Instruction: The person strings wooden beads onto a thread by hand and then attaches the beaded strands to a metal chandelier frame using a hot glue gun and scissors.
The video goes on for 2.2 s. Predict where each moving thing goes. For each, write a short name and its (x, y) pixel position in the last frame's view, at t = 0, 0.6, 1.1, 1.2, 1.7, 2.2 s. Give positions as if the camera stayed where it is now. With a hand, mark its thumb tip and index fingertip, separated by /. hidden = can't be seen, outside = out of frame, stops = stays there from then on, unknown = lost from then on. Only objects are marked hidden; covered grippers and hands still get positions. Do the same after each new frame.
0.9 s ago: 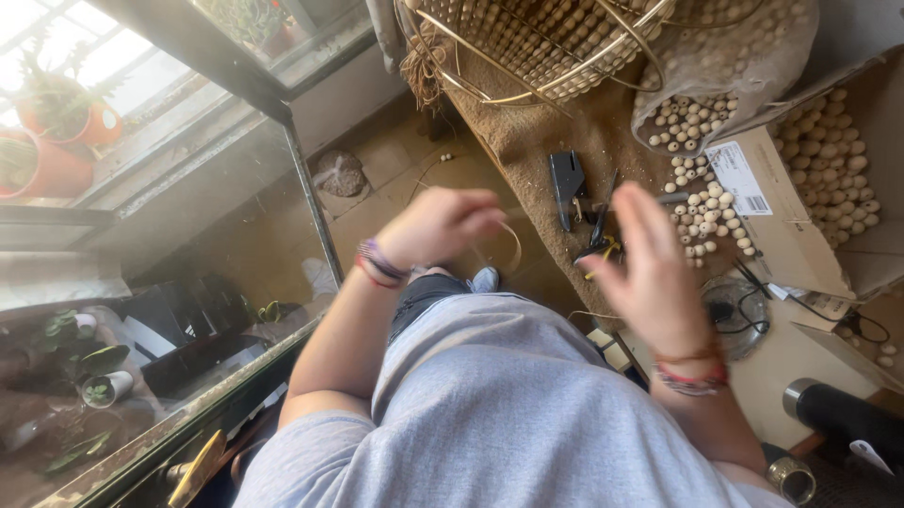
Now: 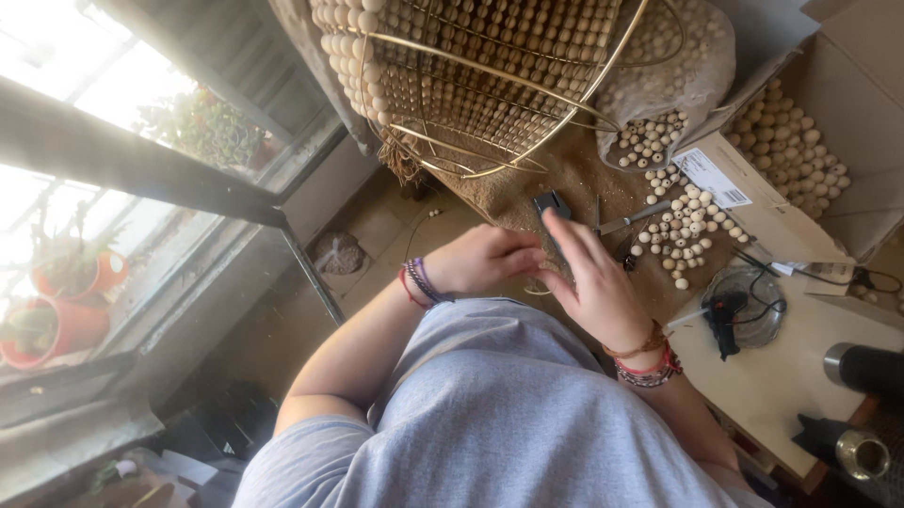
tan jute thread: (540, 275) (547, 206) (536, 223) (525, 249) (533, 252) (549, 211)
left hand: (545, 257)/(537, 271) (492, 205)/(487, 225) (496, 212)/(493, 236) (528, 230)/(524, 252) (513, 221)/(512, 243) (487, 210)/(484, 234)
right hand: (538, 271)/(546, 211) (640, 232)/(632, 230) (603, 241)/(617, 209) (531, 254)/(535, 212) (578, 237)/(568, 229) (661, 232)/(658, 229)

